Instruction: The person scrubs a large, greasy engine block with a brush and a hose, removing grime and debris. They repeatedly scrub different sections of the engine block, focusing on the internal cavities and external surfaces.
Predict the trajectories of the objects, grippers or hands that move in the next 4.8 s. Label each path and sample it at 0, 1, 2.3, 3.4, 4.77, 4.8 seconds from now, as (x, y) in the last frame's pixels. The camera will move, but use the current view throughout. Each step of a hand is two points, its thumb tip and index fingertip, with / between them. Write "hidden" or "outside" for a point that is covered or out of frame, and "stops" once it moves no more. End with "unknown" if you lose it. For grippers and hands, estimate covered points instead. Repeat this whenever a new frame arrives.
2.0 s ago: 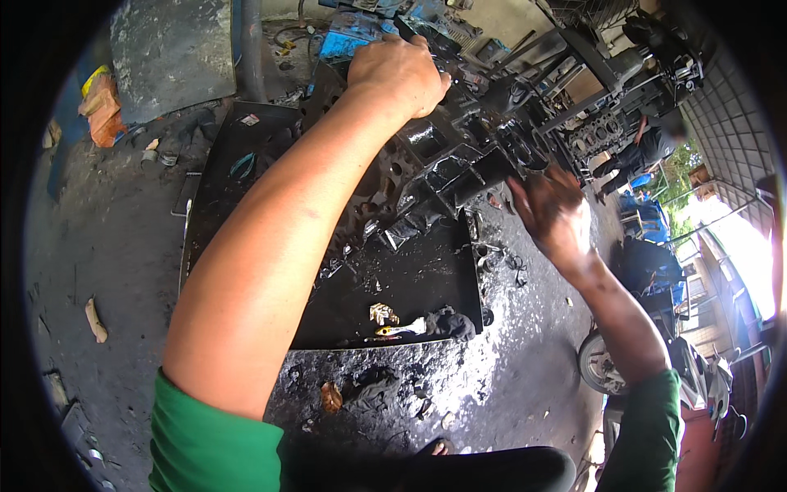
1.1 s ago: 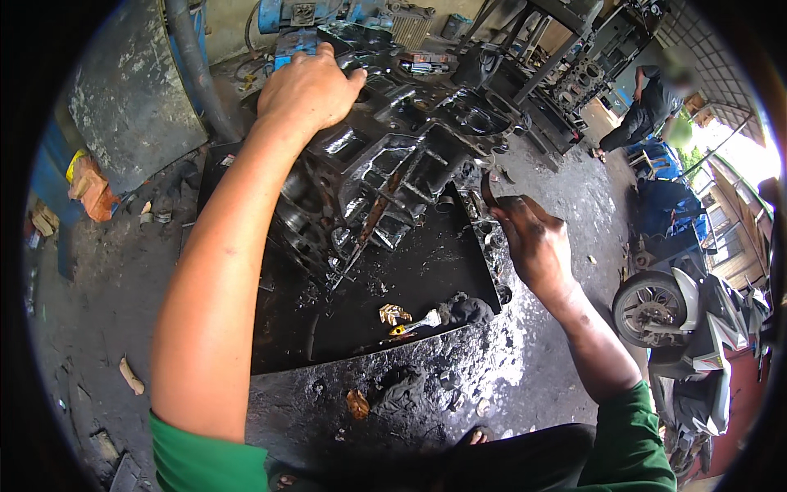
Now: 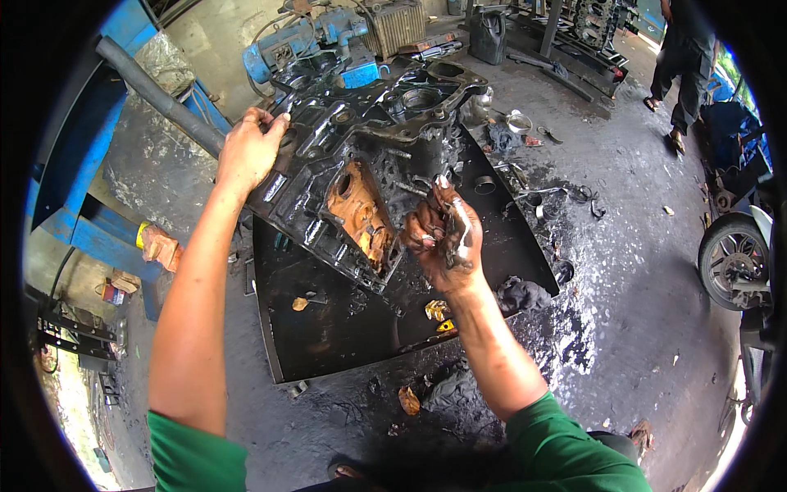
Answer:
curved metal scraper: (455, 228) (415, 180) (430, 155) (408, 145) hidden hidden
left hand: (285, 116)/(264, 122) (287, 116)/(265, 120) (299, 107)/(273, 102) (301, 103)/(278, 101) (296, 110)/(282, 94) (296, 108)/(282, 93)
right hand: (442, 185)/(434, 211) (415, 196)/(441, 194) (435, 164)/(460, 172) (415, 157)/(448, 160) (417, 142)/(424, 134) (414, 140)/(426, 135)

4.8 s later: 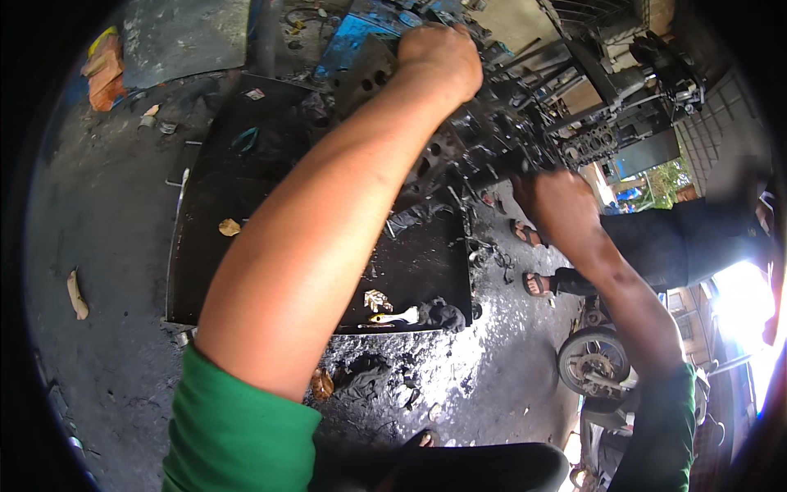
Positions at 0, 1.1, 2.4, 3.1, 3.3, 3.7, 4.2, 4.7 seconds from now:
curved metal scraper: hidden (509, 251) hidden (516, 184) (516, 185) (506, 177) stops
left hand: (458, 62)/(449, 36) (462, 65)/(435, 29) (445, 52)/(408, 27) (447, 57)/(407, 31) (448, 58)/(407, 32) (450, 58)/(409, 31) (448, 56)/(409, 25) (448, 55)/(409, 20)
right hand: (519, 175)/(521, 176) (503, 272)/(505, 250) (501, 185)/(508, 204) (500, 188)/(509, 209) (503, 184)/(509, 205) (495, 182)/(504, 206) (492, 169)/(497, 193) (490, 153)/(490, 178)

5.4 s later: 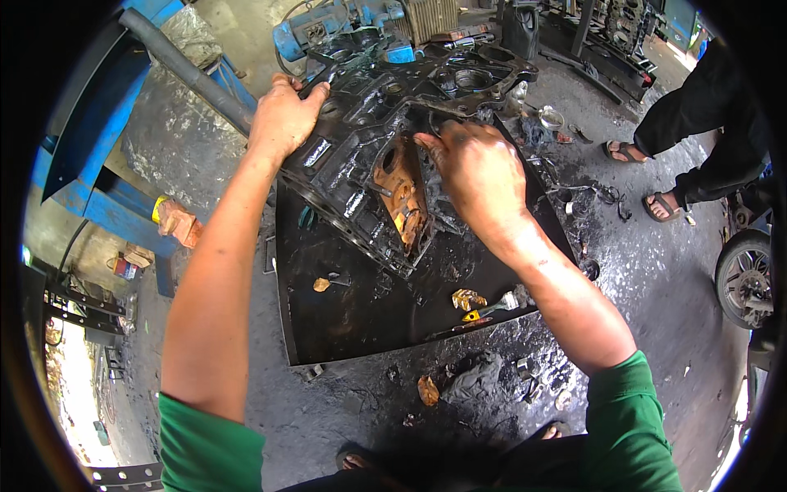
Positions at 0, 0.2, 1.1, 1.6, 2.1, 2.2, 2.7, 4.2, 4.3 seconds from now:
curved metal scraper: (444, 133) (444, 133) (450, 148) (420, 127) (418, 123) (412, 121) (409, 115) (426, 109) (425, 108)
right hand: (419, 142)/(446, 143) (433, 143)/(456, 143) (462, 176)/(474, 170) (441, 160)/(443, 151) (439, 150)/(440, 145) (435, 146)/(440, 145) (419, 138)/(441, 132) (434, 130)/(460, 124) (428, 130)/(457, 127)

